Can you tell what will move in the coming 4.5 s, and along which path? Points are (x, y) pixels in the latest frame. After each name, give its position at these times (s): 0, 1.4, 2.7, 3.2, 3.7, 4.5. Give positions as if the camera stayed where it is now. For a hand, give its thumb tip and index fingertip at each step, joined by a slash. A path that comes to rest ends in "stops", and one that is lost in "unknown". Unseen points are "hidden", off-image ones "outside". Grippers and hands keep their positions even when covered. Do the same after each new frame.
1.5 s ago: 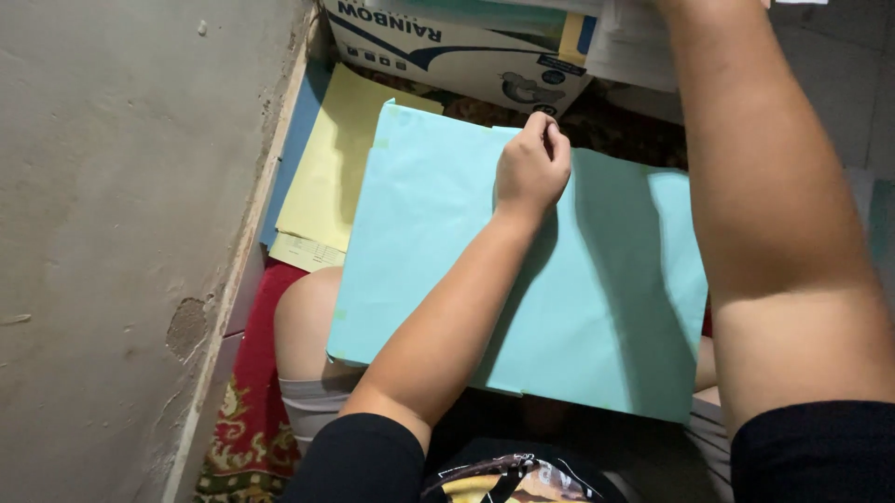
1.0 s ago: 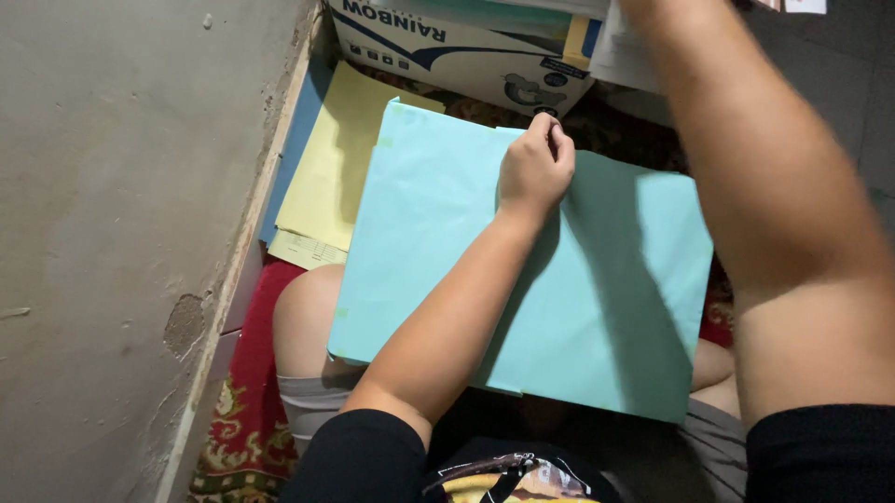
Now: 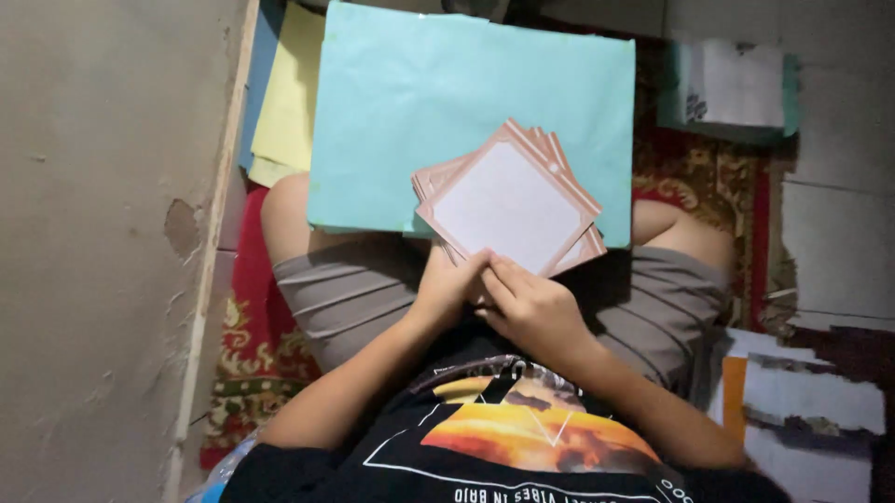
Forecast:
stack of brown-bordered cards: (508, 204) (534, 182) (544, 188) stops
left hand: (501, 254)/(461, 223) (480, 200)/(460, 161) (494, 210)/(452, 149) (492, 214)/(449, 151) (490, 213)/(449, 153) (490, 216)/(428, 149)
right hand: (481, 305)/(483, 266) (562, 207)/(583, 205) (588, 219)/(620, 175) (590, 221)/(615, 190) (583, 220)/(607, 180) (584, 223)/(603, 205)

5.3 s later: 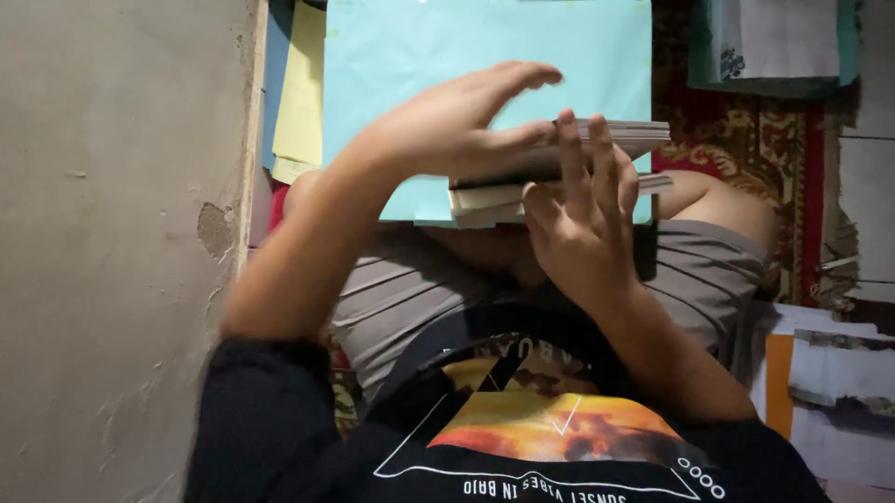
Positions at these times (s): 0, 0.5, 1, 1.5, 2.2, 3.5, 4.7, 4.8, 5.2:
stack of brown-bordered cards: (557, 170) (615, 193) (582, 172) (576, 175) (562, 167) (576, 151) (561, 129) (542, 125) (530, 93)
left hand: (539, 134)/(549, 75) (480, 103)/(490, 75) (466, 183)/(468, 161) (479, 193)/(481, 171) (502, 186)/(483, 147) (511, 168)/(480, 98) (501, 162)/(484, 133) (492, 149)/(472, 133) (479, 150)/(464, 152)
right hand: (527, 185)/(536, 192) (714, 224)/(741, 201) (670, 184)/(664, 163) (659, 173)/(657, 153) (613, 159)/(628, 144) (685, 167)/(655, 117) (566, 162)/(612, 137) (566, 155)/(614, 115) (571, 167)/(595, 144)

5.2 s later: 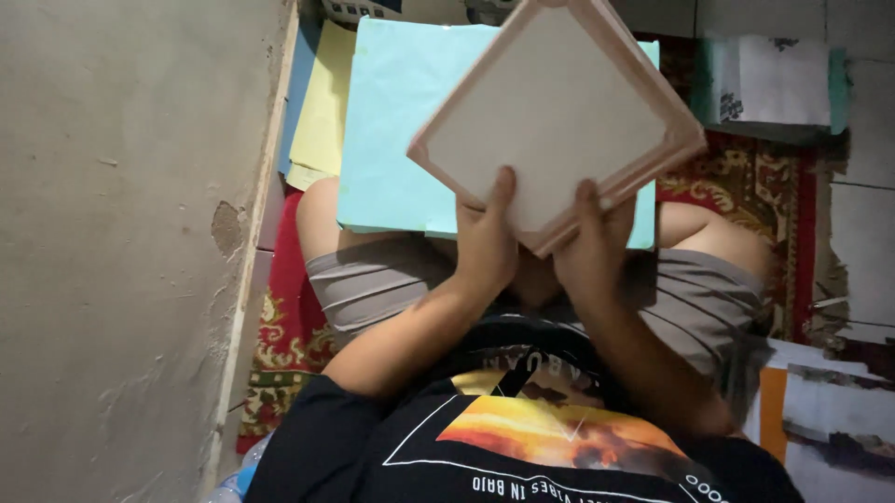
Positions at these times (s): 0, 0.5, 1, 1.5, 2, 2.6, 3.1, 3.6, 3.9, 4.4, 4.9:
stack of brown-bordered cards: (555, 119) (617, 154) (605, 179) (614, 163) (608, 163) (611, 162) (621, 166) (610, 165) (589, 174) (587, 175) (602, 173)
left hand: (504, 170)/(487, 171) (550, 170)/(539, 138) (548, 195)/(522, 159) (537, 194)/(534, 157) (539, 195)/(534, 151) (539, 194)/(537, 150) (541, 198)/(525, 138) (544, 184)/(525, 161) (544, 174)/(516, 155) (583, 206)/(593, 164) (580, 201)/(591, 156)
right hand: (589, 191)/(613, 170) (637, 194)/(659, 163) (620, 209)/(633, 197) (586, 219)/(604, 144) (597, 194)/(626, 114) (606, 204)/(614, 146) (686, 214)/(767, 112) (621, 206)/(625, 203) (622, 195)/(637, 195) (628, 197)/(642, 183) (684, 209)/(630, 170)

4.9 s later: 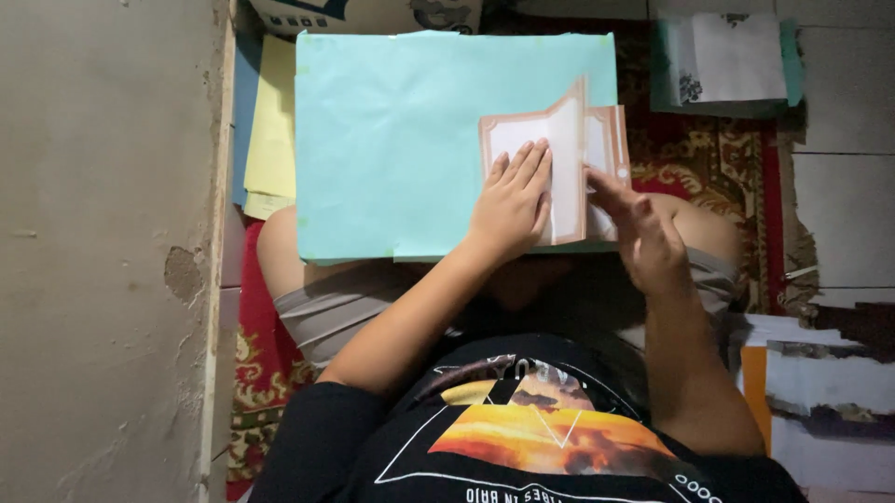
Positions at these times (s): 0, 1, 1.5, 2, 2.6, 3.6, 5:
brown-bordered invitation card: (543, 170) (499, 178) (497, 174) (498, 182) (500, 180) (495, 174) (368, 174)
left hand: (546, 196)/(551, 150) (527, 163)/(527, 118) (528, 155)/(510, 112) (522, 156)/(515, 112) (522, 154)/(516, 113) (546, 213)/(553, 164) (537, 191)/(538, 146)
right hand: (643, 198)/(588, 162) (542, 193)/(531, 147) (546, 232)/(540, 179) (546, 234)/(537, 181) (550, 209)/(539, 156) (556, 205)/(562, 161) (572, 206)/(618, 171)

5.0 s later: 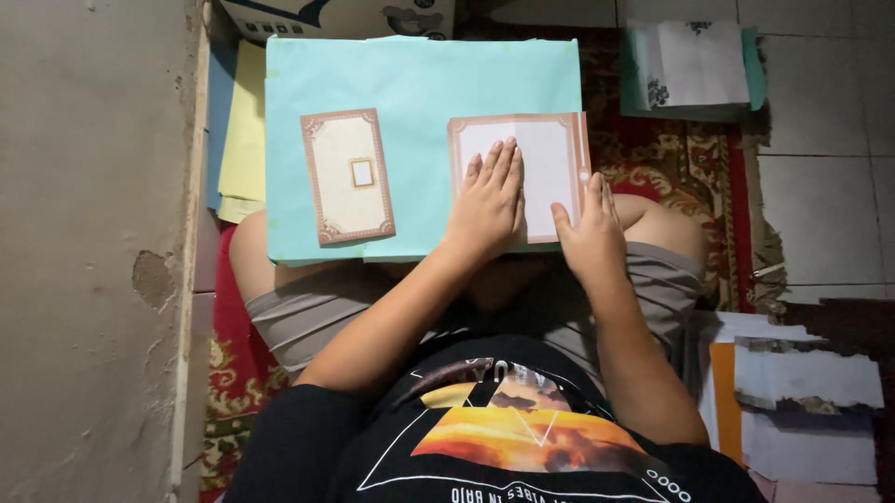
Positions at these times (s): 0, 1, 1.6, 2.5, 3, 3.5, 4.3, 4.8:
brown-bordered invitation card: (520, 179) (524, 174) (501, 167) (479, 181) stops
left hand: (518, 194)/(519, 151) (523, 199)/(522, 155) (473, 157)/(497, 144) (505, 164)/(508, 121) (506, 162)/(504, 117) (515, 158)/(500, 116) (508, 154)/(499, 113) (510, 184)/(531, 143)
right hand: (552, 209)/(596, 175) (574, 197)/(575, 180) (522, 218)/(520, 185) (527, 200)/(511, 155) (530, 222)/(521, 174) (527, 222)/(520, 171) (521, 144)/(513, 102) (530, 224)/(532, 179)

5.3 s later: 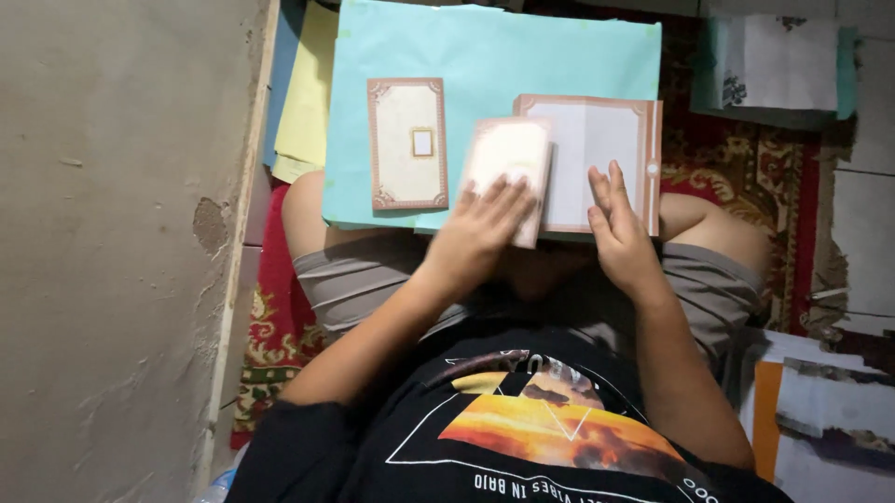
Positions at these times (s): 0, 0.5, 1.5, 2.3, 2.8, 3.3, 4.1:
brown-bordered invitation card: (505, 182) (401, 145) (413, 148) stops
brown-bordered invitation card: (587, 163) (587, 163) (587, 163) (589, 157) (547, 167) stops
left hand: (516, 222)/(536, 192) (422, 198)/(432, 158) (577, 177)/(584, 134) (590, 139)/(596, 138) (525, 142)/(507, 86) (570, 146)/(567, 100) (571, 145)/(571, 97)
right hand: (592, 213)/(611, 161) (581, 215)/(601, 167) (625, 207)/(658, 182) (581, 230)/(631, 164) (569, 213)/(579, 166) (581, 196)/(583, 148) (589, 167)/(595, 122)

